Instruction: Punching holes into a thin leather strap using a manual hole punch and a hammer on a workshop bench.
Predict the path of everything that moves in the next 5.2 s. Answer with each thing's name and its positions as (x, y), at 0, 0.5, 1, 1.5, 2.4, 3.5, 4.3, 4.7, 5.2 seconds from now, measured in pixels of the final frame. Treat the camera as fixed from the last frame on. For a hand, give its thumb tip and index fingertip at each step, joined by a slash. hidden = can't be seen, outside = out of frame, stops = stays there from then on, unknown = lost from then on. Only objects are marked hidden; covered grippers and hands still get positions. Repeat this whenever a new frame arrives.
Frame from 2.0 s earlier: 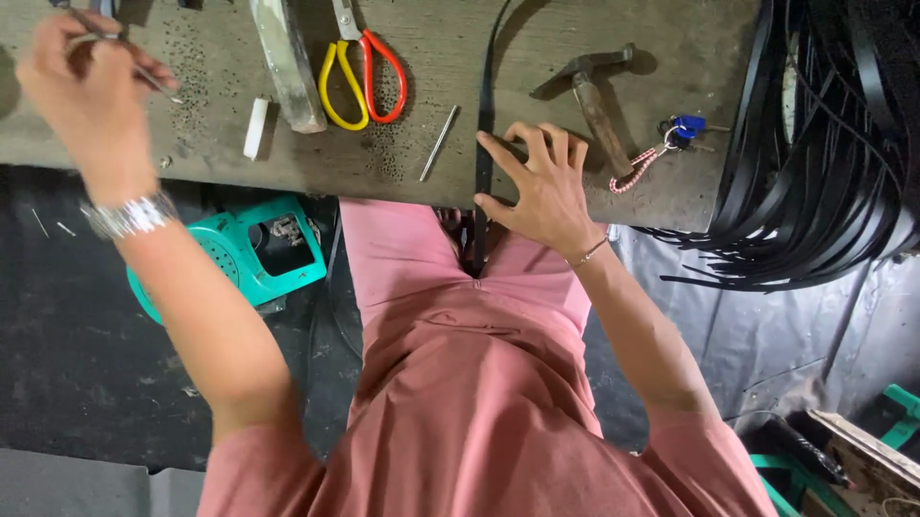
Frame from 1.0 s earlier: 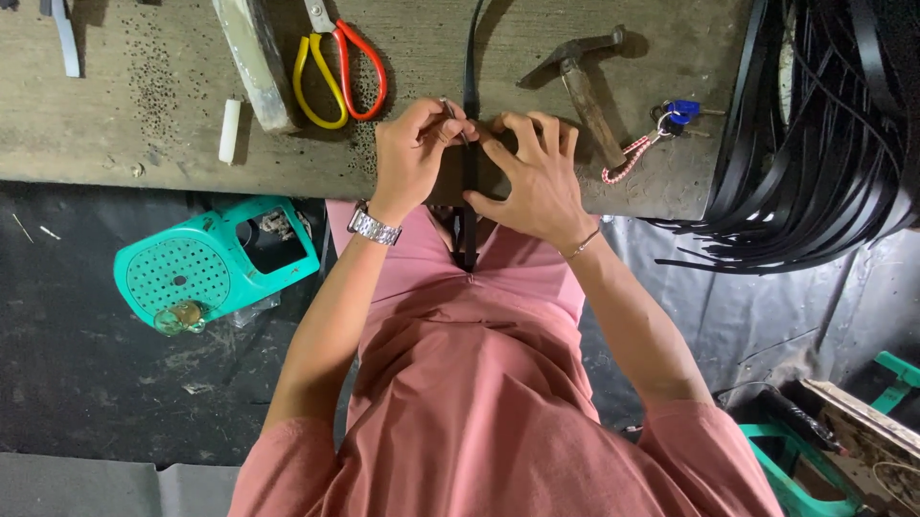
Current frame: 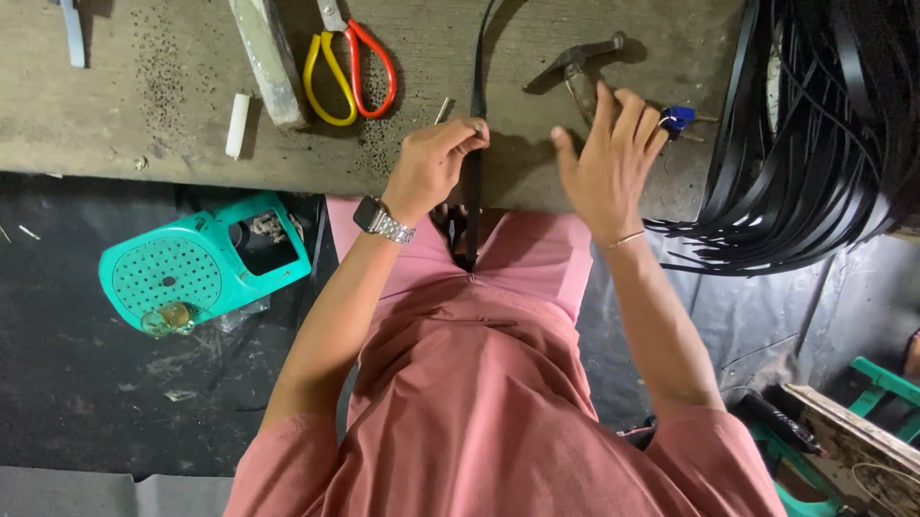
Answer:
wooden-handled hammer: (581, 86) (531, 145) (557, 124) (554, 91) (554, 91) (564, 92) (651, 135) (579, 72) (568, 85)
dark steel hole punch: (480, 134) (484, 140) (485, 138) (460, 118) (460, 118) (483, 133) (480, 134) (481, 134) (470, 123)
right hand: (556, 125)/(601, 88) (539, 189)/(561, 199) (557, 161)/(576, 167) (461, 175)/(503, 115) (463, 175)/(509, 115) (559, 116)/(581, 101) (609, 185)/(613, 189) (572, 96)/(595, 64) (462, 176)/(481, 133)

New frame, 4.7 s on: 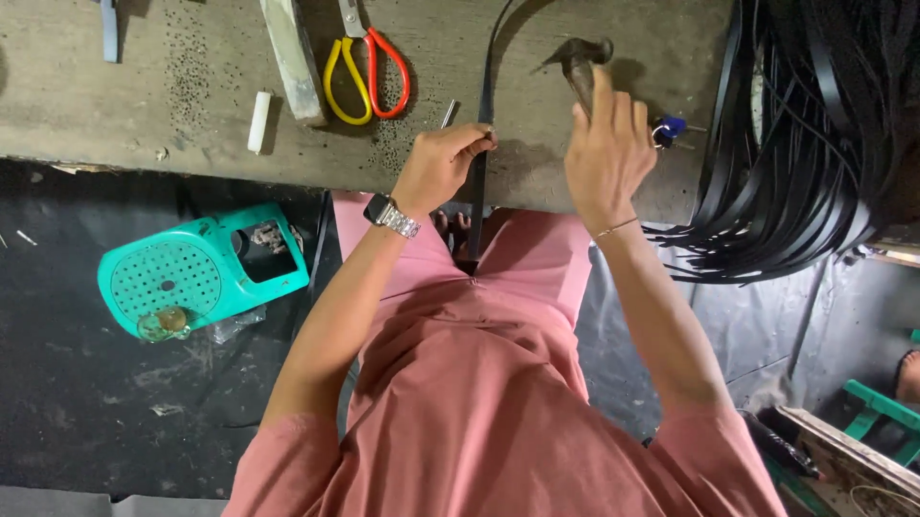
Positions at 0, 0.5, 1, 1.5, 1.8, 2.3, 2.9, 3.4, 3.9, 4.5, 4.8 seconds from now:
thin black leather strap: (486, 105) (486, 105) (486, 105) (514, 113) (510, 102) (510, 103) (514, 101) (500, 101) (490, 104) stops
dark steel hole punch: (490, 135) (481, 124) (452, 111) (403, 115) (401, 119) (398, 115) (400, 113) (409, 117) (416, 131) (223, 70) (179, 50)
left hand: (486, 146)/(493, 147) (489, 124)/(488, 137) (457, 106)/(468, 120) (401, 103)/(411, 101) (393, 100)/(407, 97) (395, 99)/(408, 97) (397, 100)/(409, 97) (392, 97)/(406, 89) (402, 125)/(420, 113) (224, 78)/(233, 93) (292, 89)/(303, 78)
right hand: (575, 102)/(597, 72) (471, 175)/(490, 135) (473, 179)/(486, 123) (519, 161)/(524, 128) (476, 184)/(472, 150) (480, 179)/(488, 134) (521, 164)/(510, 131) (489, 167)/(501, 124) (486, 168)/(497, 128) (484, 164)/(491, 128) (479, 173)/(490, 129)

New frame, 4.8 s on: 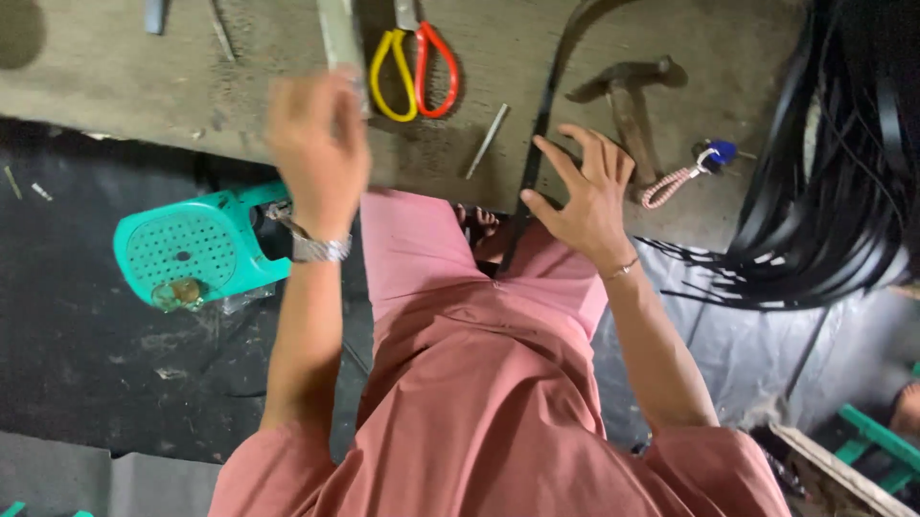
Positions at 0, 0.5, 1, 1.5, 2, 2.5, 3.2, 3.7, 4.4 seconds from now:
shiny silver hole punch: (487, 141) (487, 141) (491, 135) (485, 126) (496, 113) (514, 127) (479, 123) (504, 148) (516, 166)
left hand: (344, 92)/(357, 81) (489, 144)/(466, 146) (482, 144)/(466, 147) (488, 139)/(462, 138) (499, 114)/(506, 118) (522, 130)/(520, 127) (483, 125)/(488, 121) (511, 150)/(512, 153) (518, 168)/(523, 175)
right hand: (521, 187)/(536, 142) (513, 206)/(531, 140) (508, 215)/(527, 139) (510, 208)/(525, 138) (500, 217)/(532, 134) (504, 215)/(534, 134) (505, 206)/(533, 129) (516, 199)/(534, 121) (511, 204)/(534, 121)

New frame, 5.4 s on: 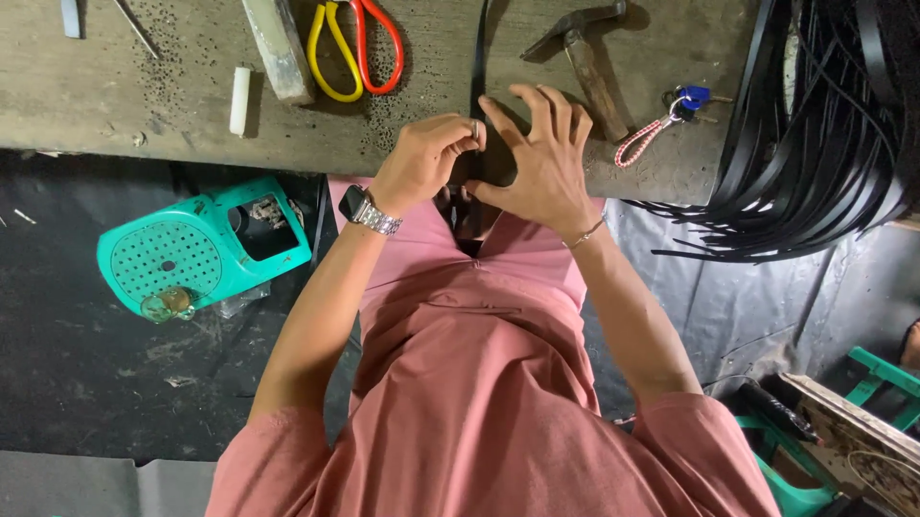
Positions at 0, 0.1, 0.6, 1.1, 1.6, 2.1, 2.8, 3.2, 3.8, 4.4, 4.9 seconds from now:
wooden-handled hammer: (584, 60) (584, 60) (584, 60) (589, 114) (547, 143) (573, 67) stops
shiny silver hole punch: (476, 135) (476, 136) (488, 141) (492, 144) (492, 147) (488, 135) (443, 94) (388, 77) (416, 85) (431, 90) (448, 100)
left hand: (474, 138)/(478, 150) (471, 136)/(481, 148) (479, 147)/(489, 150) (482, 143)/(485, 155) (485, 143)/(478, 156) (480, 143)/(489, 150) (448, 99)/(457, 99) (389, 82)/(402, 74) (421, 87)/(432, 86) (435, 92)/(446, 92) (453, 104)/(461, 102)
right hand: (470, 184)/(481, 102) (477, 184)/(485, 104) (552, 104)/(579, 69) (588, 163)/(597, 163) (549, 189)/(570, 189) (575, 103)/(592, 67) (472, 173)/(484, 124) (471, 177)/(479, 122) (467, 182)/(481, 101) (473, 174)/(482, 115) (466, 185)/(483, 122)

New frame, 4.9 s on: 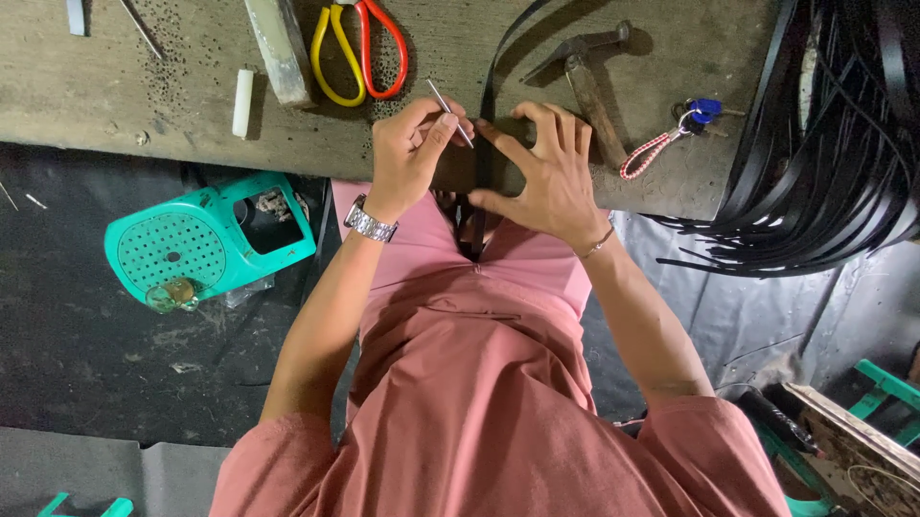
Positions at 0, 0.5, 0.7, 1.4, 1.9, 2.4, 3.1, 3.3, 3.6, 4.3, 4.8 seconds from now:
wooden-handled hammer: (582, 83) (582, 83) (582, 83) (582, 83) (582, 83) (582, 83) (544, 151) (603, 176) (595, 116) (607, 83) (607, 83)
shiny silver hole punch: (450, 113) (456, 118) (468, 125) (477, 128) (482, 128) (489, 138) (494, 144) (493, 141) (495, 145) (431, 90) (409, 95)
left hand: (455, 118)/(463, 115) (458, 118)/(469, 119) (470, 124)/(481, 126) (481, 128)/(491, 132) (486, 133)/(488, 144) (482, 140)/(492, 147) (483, 141)/(487, 151) (480, 139)/(492, 150) (485, 145)/(496, 152) (427, 88)/(443, 93) (415, 100)/(428, 98)
right hand: (467, 197)/(486, 134) (476, 181)/(484, 128) (473, 185)/(487, 132) (473, 188)/(489, 133) (477, 192)/(496, 142) (566, 116)/(605, 75) (542, 201)/(563, 185) (563, 212)/(582, 184) (580, 158)/(598, 157) (470, 176)/(484, 123) (472, 187)/(485, 132)

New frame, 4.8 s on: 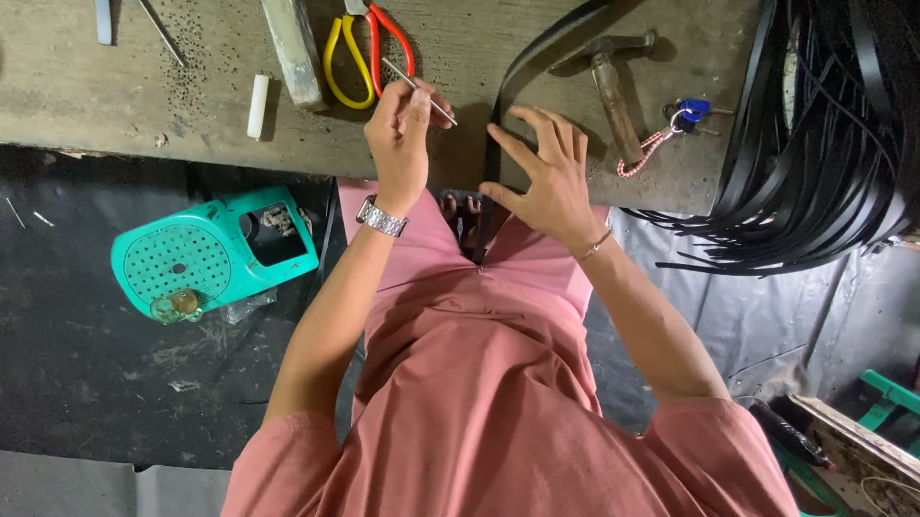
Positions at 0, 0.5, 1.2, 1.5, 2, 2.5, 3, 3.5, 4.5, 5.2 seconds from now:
thin black leather strap: (499, 106) (504, 105) (509, 109) (482, 113) (467, 77) (498, 74) stops
shiny silver hole punch: (420, 92) (491, 137) (489, 141) (488, 141) (482, 142) (410, 115) (429, 108) (471, 104) (487, 115) (495, 130)
left hand: (425, 96)/(436, 96) (488, 146)/(485, 153) (487, 153)/(468, 157) (483, 153)/(472, 156) (476, 157)/(468, 175) (407, 113)/(424, 127) (425, 109)/(445, 117) (479, 106)/(479, 117) (492, 125)/(490, 135) (487, 128)/(493, 138)
right hand: (478, 183)/(489, 130) (532, 145)/(506, 129) (520, 23)/(524, 37) (443, 20)/(468, 53) (486, 136)/(455, 99) (473, 172)/(480, 100) (468, 196)/(485, 100) (471, 176)/(484, 76) (471, 175)/(483, 75) (597, 108)/(620, 75)

